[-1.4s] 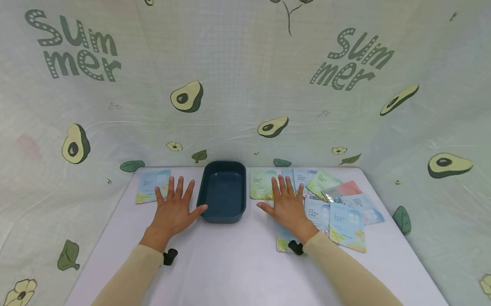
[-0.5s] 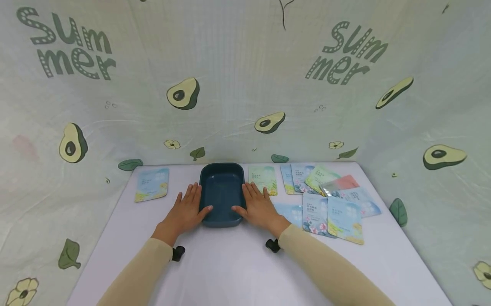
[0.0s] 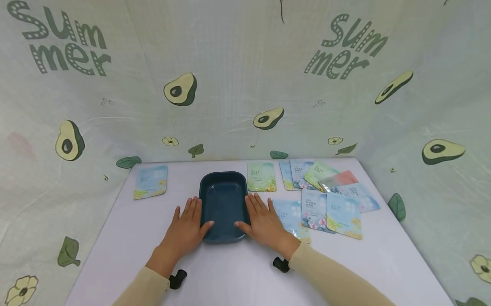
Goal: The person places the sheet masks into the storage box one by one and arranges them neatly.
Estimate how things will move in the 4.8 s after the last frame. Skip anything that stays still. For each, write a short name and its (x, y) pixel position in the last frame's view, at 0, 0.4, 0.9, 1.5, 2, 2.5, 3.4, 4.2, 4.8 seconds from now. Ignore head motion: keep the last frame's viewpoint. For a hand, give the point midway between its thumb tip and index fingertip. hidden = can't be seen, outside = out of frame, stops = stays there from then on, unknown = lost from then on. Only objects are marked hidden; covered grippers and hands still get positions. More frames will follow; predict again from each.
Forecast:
blue and yellow sheet mask: (291, 221) (291, 221) (291, 221) (290, 222) (278, 218) (275, 217) (274, 212) stops
left hand: (205, 214) (209, 225) (210, 225) unknown

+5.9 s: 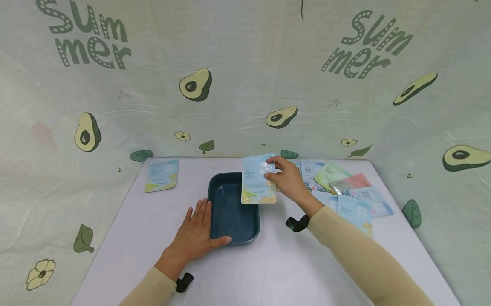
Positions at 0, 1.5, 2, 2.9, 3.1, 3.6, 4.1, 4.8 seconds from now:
blue and yellow sheet mask: (259, 179) (229, 203) stops
right hand: (267, 169) (236, 195) (236, 195) (235, 196) (235, 195) (239, 188) (273, 178) (273, 195)

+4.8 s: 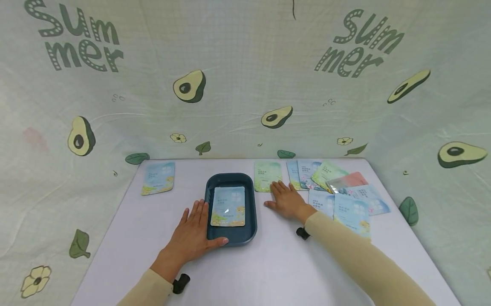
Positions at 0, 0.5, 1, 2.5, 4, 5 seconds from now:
green sheet mask: (269, 177) (273, 193) (274, 198) (275, 198) (276, 192) (264, 177)
right hand: (270, 196) (275, 215) (280, 194) (278, 195) (283, 187) (272, 170)

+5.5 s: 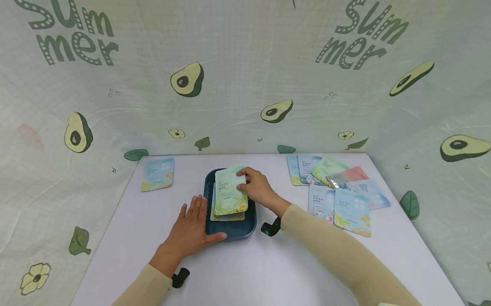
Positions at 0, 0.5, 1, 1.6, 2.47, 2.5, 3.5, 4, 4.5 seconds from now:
green sheet mask: (231, 190) (225, 197) (226, 199) stops
blue sheet mask with pink flowers: (322, 206) (322, 206) (322, 206) (322, 206) (322, 206) (322, 206) (304, 208) (285, 204) (286, 204)
right hand: (237, 182) (230, 188) (230, 192) (233, 187) (296, 201) (299, 203) (299, 233) (285, 222) (285, 198)

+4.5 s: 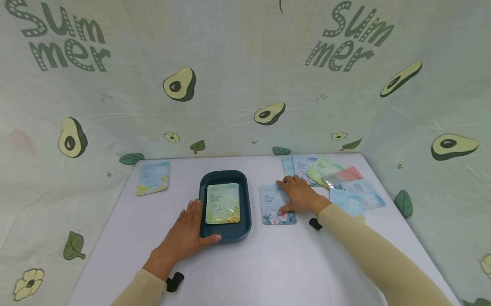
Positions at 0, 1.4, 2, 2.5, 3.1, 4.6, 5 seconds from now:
blue sheet mask with pink flowers: (277, 205) (276, 198) (276, 191) (276, 190) (275, 185) (221, 196) (219, 199)
right hand: (279, 200) (279, 192) (281, 184) (283, 183) (284, 177) (227, 185) (225, 189)

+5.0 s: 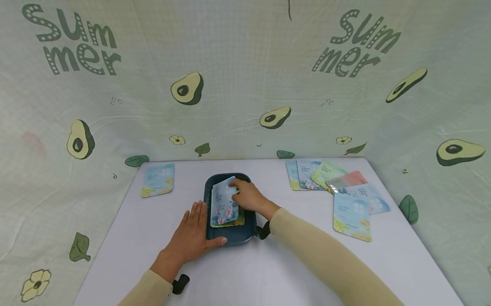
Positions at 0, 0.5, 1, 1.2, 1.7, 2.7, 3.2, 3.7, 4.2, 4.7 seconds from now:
blue and yellow sheet mask: (352, 218) (352, 218) (352, 218) (352, 218) (352, 218) (326, 213) (281, 211) (277, 209) (277, 209) (277, 201)
right hand: (231, 191) (233, 191) (247, 185) (271, 189) (345, 213) (329, 235) (290, 232) (282, 203) (282, 205) (283, 195)

